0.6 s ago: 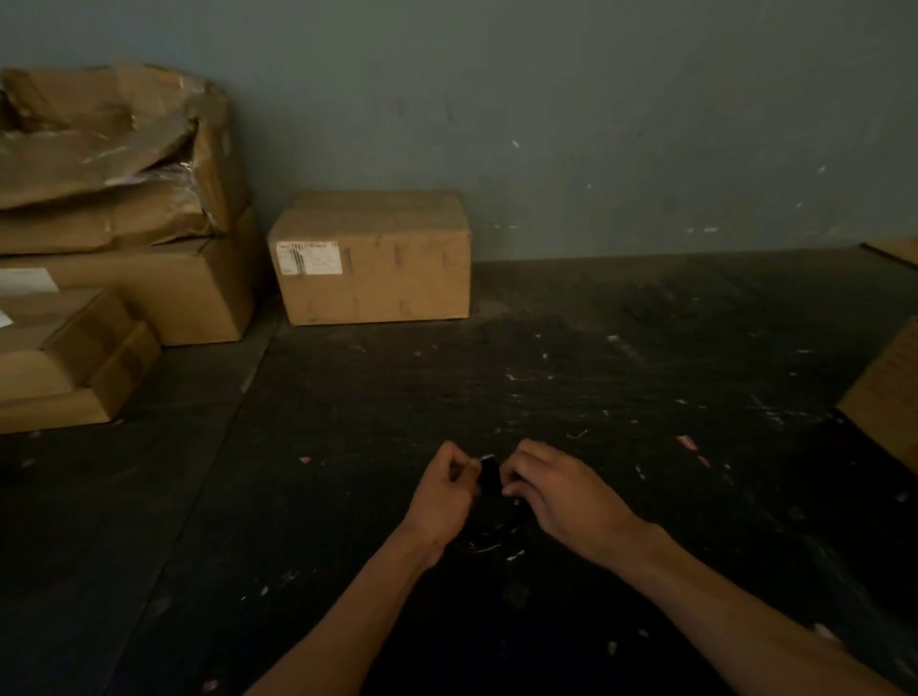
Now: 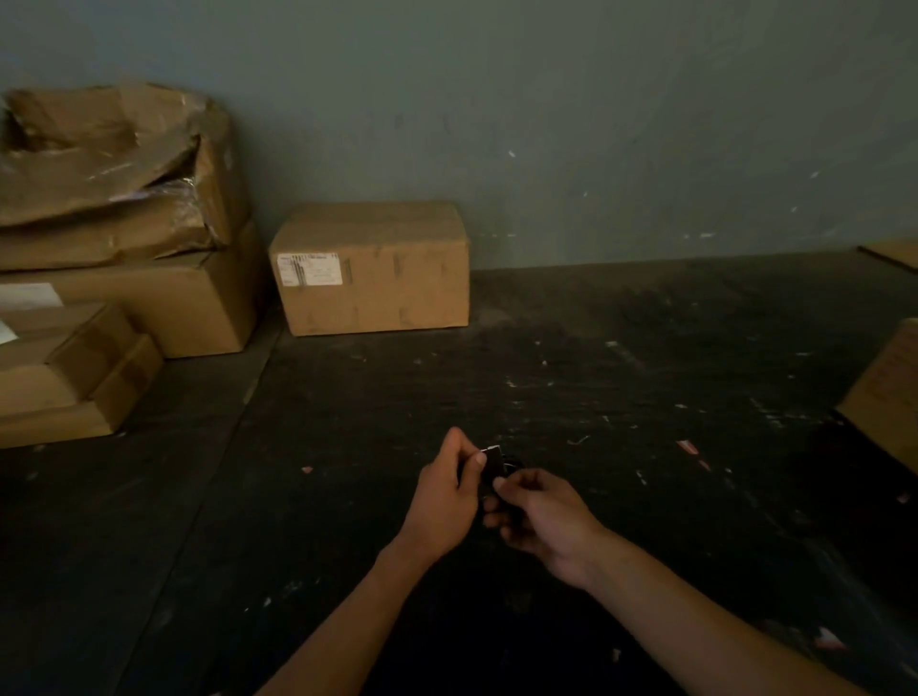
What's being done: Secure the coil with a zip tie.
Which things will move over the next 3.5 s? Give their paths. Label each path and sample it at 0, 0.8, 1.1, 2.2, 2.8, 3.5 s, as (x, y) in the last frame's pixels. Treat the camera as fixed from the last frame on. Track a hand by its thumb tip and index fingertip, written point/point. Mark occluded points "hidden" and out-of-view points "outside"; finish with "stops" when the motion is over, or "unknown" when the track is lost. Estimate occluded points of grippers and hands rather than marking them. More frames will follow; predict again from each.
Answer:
coiled black cable: (496, 488) (506, 487) (506, 493) (498, 506) (503, 523) (494, 485)
left hand: (478, 454)/(483, 458) (492, 471)/(499, 469) (491, 472)/(496, 469) (484, 480)/(489, 471) (495, 481)/(500, 469) (464, 492)/(462, 480)
right hand: (493, 479)/(491, 479) (492, 485)/(482, 487) (501, 493)/(484, 487) (503, 475)/(499, 469) (507, 467)/(507, 452) (534, 459)/(528, 448)

